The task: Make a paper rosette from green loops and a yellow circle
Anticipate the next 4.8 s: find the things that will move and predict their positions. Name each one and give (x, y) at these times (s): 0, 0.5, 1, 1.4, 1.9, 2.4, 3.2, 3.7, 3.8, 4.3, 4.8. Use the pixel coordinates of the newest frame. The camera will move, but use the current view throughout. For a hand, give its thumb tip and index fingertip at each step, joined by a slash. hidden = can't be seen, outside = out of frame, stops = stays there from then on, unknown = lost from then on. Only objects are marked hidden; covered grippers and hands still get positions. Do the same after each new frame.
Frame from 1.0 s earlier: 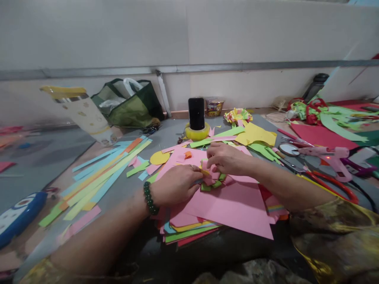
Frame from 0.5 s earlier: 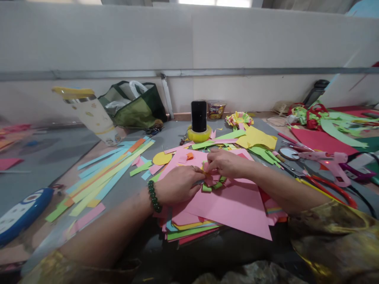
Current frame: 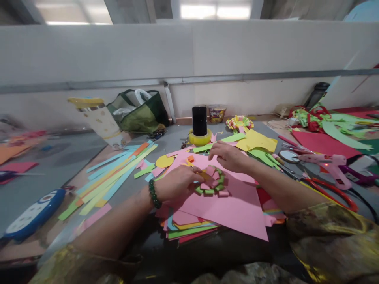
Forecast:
green and yellow paper rosette: (210, 181) (208, 187) (209, 187) (211, 183) (214, 188) (213, 179) (178, 135) (169, 133) (169, 133) (182, 138) (193, 157)
left hand: (195, 183)/(209, 187) (181, 172)/(197, 176) (186, 164)/(191, 163) (185, 156)/(189, 153) (199, 175)/(201, 160) (209, 187)/(211, 169) (181, 145)/(170, 153) (175, 141)/(171, 146) (175, 142)/(170, 146) (181, 143)/(180, 148) (192, 155)/(195, 157)
right hand: (218, 156)/(208, 163) (221, 166)/(214, 173) (210, 180)/(216, 176) (213, 172)/(214, 165) (215, 149)/(221, 153) (230, 183)/(232, 172) (206, 178)/(206, 176) (237, 146)/(237, 148) (238, 148)/(240, 149) (231, 146)/(221, 147) (220, 152)/(223, 153)

